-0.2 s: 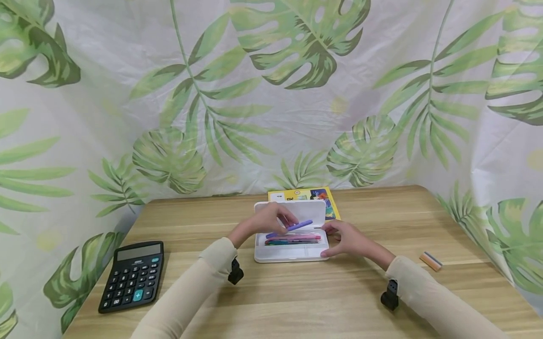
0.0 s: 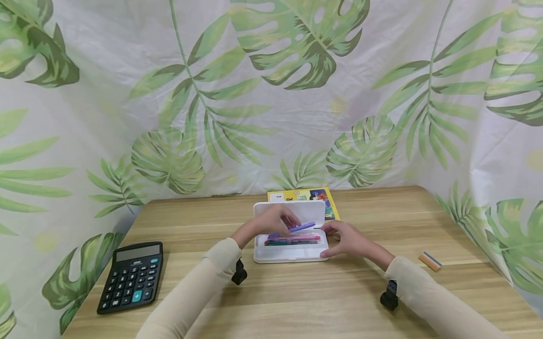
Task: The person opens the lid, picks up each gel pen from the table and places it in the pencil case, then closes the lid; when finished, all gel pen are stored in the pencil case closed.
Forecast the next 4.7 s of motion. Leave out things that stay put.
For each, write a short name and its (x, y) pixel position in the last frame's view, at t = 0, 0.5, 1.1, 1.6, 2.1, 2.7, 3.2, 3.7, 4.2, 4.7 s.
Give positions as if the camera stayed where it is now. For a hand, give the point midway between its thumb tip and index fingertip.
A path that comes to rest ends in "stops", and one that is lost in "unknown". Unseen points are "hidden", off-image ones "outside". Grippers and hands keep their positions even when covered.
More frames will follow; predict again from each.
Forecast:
left hand: (285, 230) (286, 231) (285, 220) (281, 197) (280, 201) (280, 209) (281, 227) (282, 243) (282, 250) (280, 252)

